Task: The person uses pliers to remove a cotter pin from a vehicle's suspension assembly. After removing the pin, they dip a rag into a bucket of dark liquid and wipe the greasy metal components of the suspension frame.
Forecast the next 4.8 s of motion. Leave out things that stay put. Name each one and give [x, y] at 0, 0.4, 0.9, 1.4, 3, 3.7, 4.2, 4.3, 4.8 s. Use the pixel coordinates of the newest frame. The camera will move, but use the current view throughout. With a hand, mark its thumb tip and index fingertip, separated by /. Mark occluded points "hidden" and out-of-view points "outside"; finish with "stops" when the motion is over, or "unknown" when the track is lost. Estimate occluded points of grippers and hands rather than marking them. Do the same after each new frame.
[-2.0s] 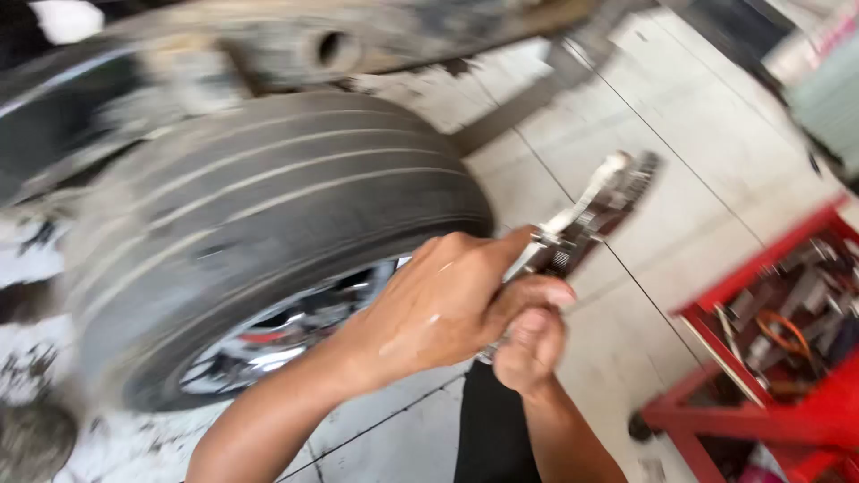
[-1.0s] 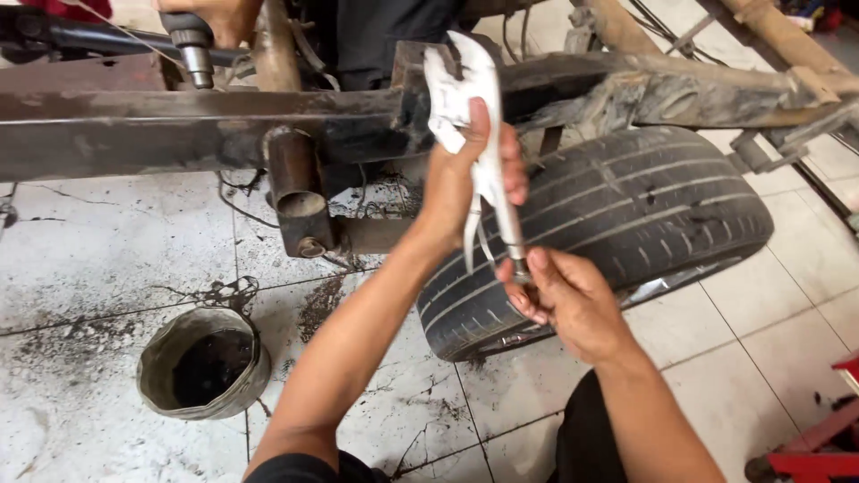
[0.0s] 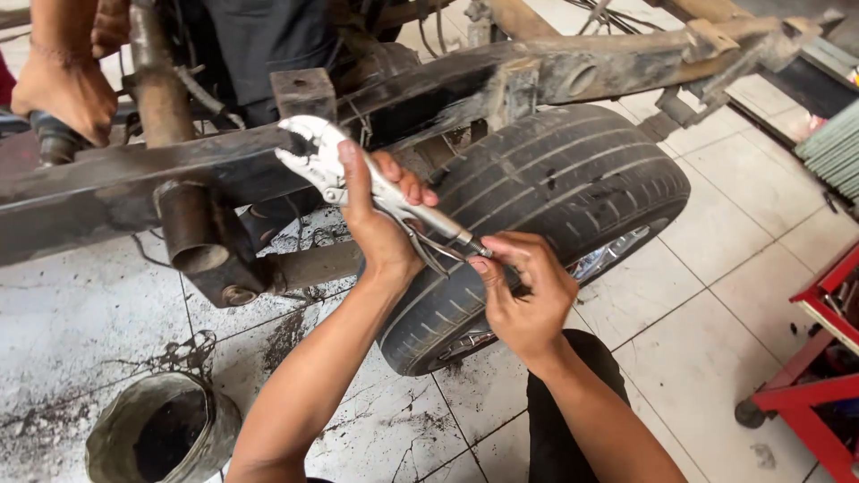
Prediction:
silver locking pliers: [369, 188] [386, 195] [414, 205] [432, 211] [384, 198] [388, 194] [398, 184] [396, 185] [397, 175]
left hand: [338, 154]/[387, 175] [357, 157]/[405, 181] [393, 157]/[430, 189] [425, 163]/[451, 188] [337, 186]/[409, 178] [333, 181]/[410, 180] [348, 167]/[427, 186] [348, 167]/[426, 187] [343, 154]/[427, 179]
right hand: [480, 255]/[493, 242] [507, 244]/[496, 263] [485, 267]/[504, 269] [481, 265]/[490, 285] [501, 254]/[490, 308] [509, 264]/[493, 302] [499, 246]/[490, 298] [488, 257]/[475, 298] [477, 260]/[469, 282]

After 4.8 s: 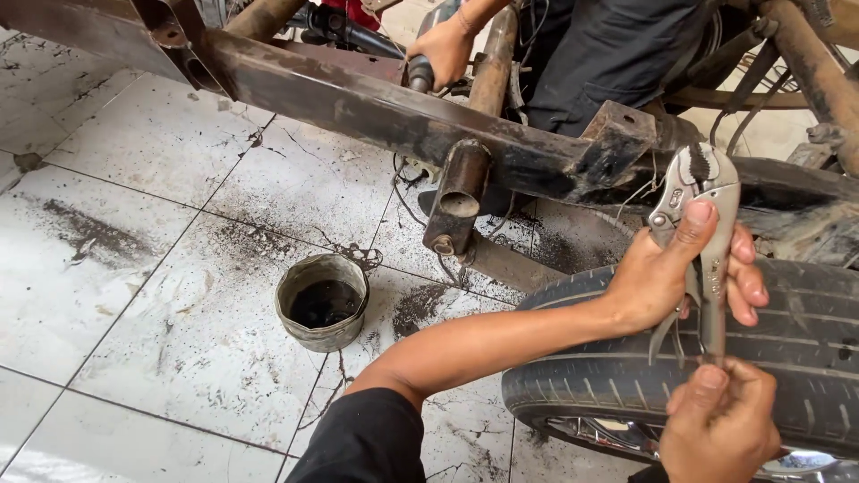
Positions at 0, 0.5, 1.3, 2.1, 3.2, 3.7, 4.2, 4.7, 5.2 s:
silver locking pliers: [705, 244] [693, 249] [647, 279] [663, 268] [733, 289] [736, 286] [640, 274] [653, 268] [651, 266]
left hand: [693, 201]/[737, 265] [686, 200]/[729, 261] [662, 240]/[673, 274] [676, 229]/[697, 263] [767, 295]/[789, 300] [755, 289]/[769, 298] [665, 250]/[655, 283] [635, 260]/[654, 273] [655, 261]/[667, 277]
right hand: [721, 366]/[683, 377] [710, 363]/[689, 375] [658, 362]/[624, 389] [694, 379]/[665, 384] [822, 417]/[757, 434] [774, 402]/[748, 383] [628, 341]/[599, 344] [664, 324]/[632, 332] [659, 322]/[627, 327]

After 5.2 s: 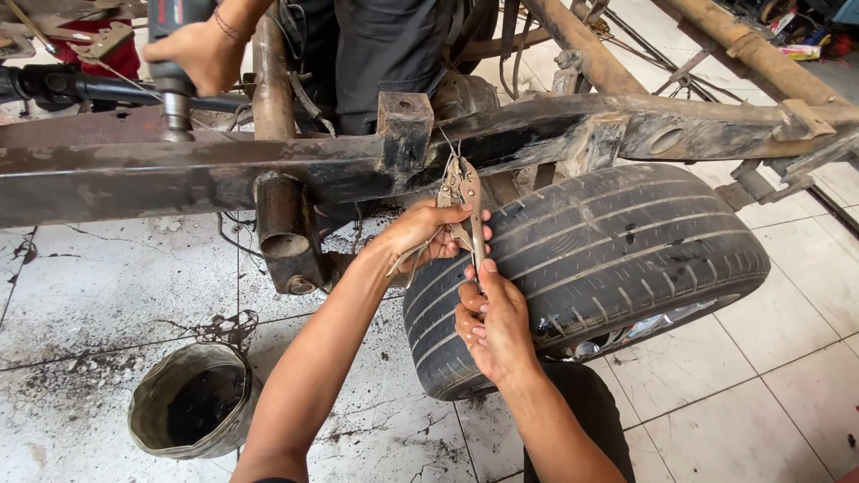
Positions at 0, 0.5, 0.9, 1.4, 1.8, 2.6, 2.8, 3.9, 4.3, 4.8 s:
silver locking pliers: [466, 215] [463, 212] [449, 227] [450, 227] [451, 231] [466, 227] [471, 218] [457, 241] [443, 245] [453, 239]
thin twisted wire pin: [452, 148] [452, 148] [452, 148] [452, 148] [452, 148] [431, 165] [435, 161] [435, 161] [446, 163] [444, 163]
left hand: [469, 208]/[486, 216] [466, 199]/[484, 214] [466, 216]/[470, 217] [468, 216]/[474, 219] [470, 218]/[477, 219] [479, 206]/[489, 218] [482, 193]/[494, 194] [467, 210]/[461, 217] [462, 218]/[459, 223] [479, 215]/[458, 240]
right hand: [489, 262]/[470, 278] [492, 256]/[472, 272] [480, 247]/[431, 275] [466, 265]/[420, 274] [473, 291]/[408, 265] [469, 283]/[484, 280] [497, 281]/[522, 209] [488, 298]/[497, 248] [462, 271]/[426, 281] [481, 279]/[493, 242]

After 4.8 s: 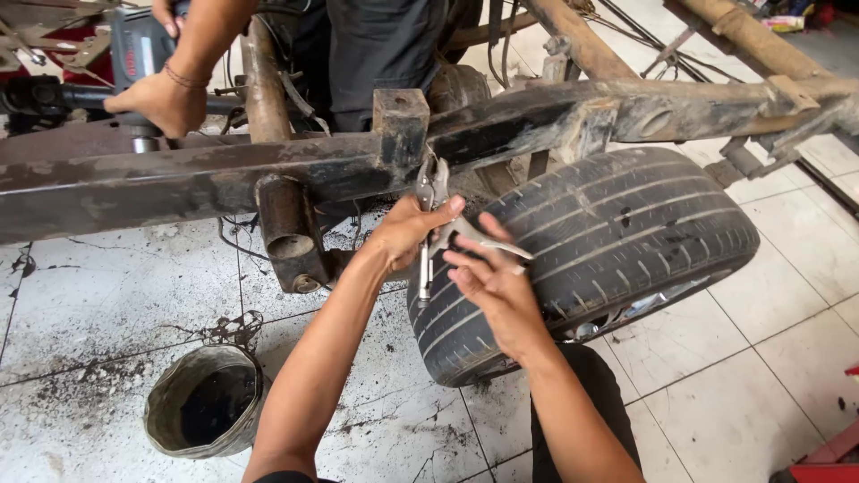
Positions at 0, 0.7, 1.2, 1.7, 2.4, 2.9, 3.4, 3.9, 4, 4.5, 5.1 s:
silver locking pliers: [436, 221] [464, 204] [477, 182] [473, 181] [466, 187] [443, 207] [470, 203] [472, 175] [470, 186] [466, 212] [479, 221]
left hand: [460, 196]/[442, 222] [484, 173]/[481, 194] [485, 137]/[494, 165] [480, 139]/[491, 152] [475, 155]/[480, 163] [451, 177]/[453, 187] [462, 178]/[482, 184] [472, 146]/[492, 151] [472, 147]/[486, 158] [478, 168]/[481, 175] [485, 186]/[508, 206]
right hand: [464, 257]/[475, 221] [511, 174]/[512, 171] [515, 120]/[516, 126] [500, 148]/[501, 152] [520, 205]/[503, 182] [474, 188]/[444, 229] [455, 210]/[475, 226] [491, 222]/[511, 161] [493, 214]/[506, 169] [478, 220]/[460, 240] [483, 266]/[497, 257]

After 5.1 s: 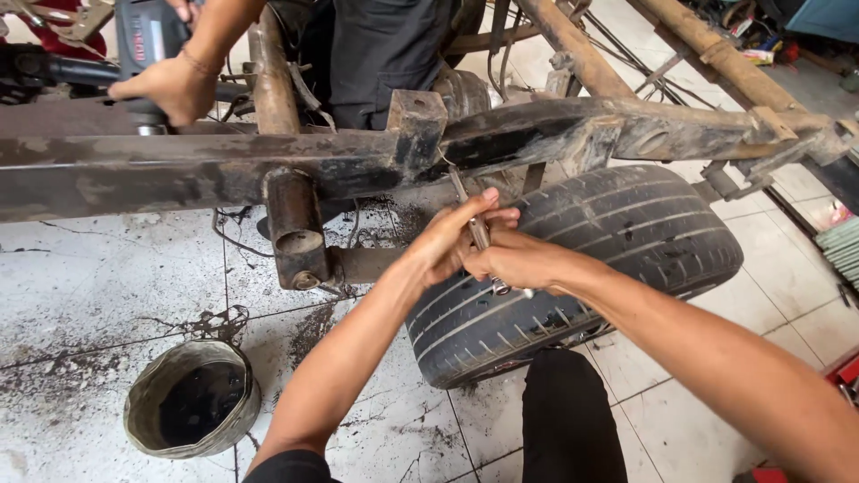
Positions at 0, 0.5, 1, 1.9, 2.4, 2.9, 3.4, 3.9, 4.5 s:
silver locking pliers: [475, 225] [483, 192] [496, 198] [714, 404] outside hidden hidden hidden hidden
thin twisted wire pin: [444, 158] [433, 151] [444, 156] [444, 156] [444, 156] [444, 156] [444, 156] [389, 172] [417, 102]
ribbed metal cable: hidden hidden hidden hidden hidden [387, 188] [422, 197] [381, 211] [397, 217]
left hand: [485, 191]/[504, 211] [485, 172]/[508, 183] [477, 183]/[493, 204] [415, 226]/[424, 216] unknown
right hand: [478, 270]/[490, 262] [523, 228]/[511, 177] [502, 258]/[535, 171] [744, 417]/[741, 414] outside [847, 412]/outside [807, 243]/[796, 233] [378, 184]/[410, 202] [414, 104]/[431, 98]

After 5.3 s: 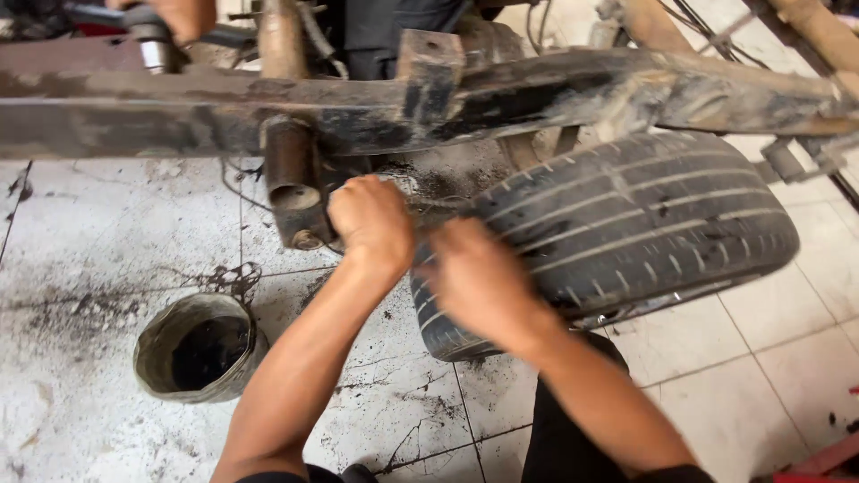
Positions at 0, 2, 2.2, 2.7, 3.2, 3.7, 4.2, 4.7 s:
small gray bucket: [200, 347] [200, 347] [200, 347] [227, 363] [283, 374] [366, 373] [373, 369] [373, 369]
ribbed metal cable: [432, 204] hidden hidden [399, 345] stops
left hand: [381, 206]/[379, 208] [481, 237]/[458, 206] [488, 246]/[454, 206] [340, 257]/[285, 218] [345, 255]/[298, 223] [375, 252]/[338, 214] [404, 263]/[382, 235] [408, 259]/[384, 239]
right hand: [427, 272]/[439, 249] outside [640, 437]/[637, 435] [205, 440]/[178, 406] [311, 411]/[308, 410] [354, 397]/[369, 382] [372, 380]/[373, 369] [363, 376]/[362, 370]

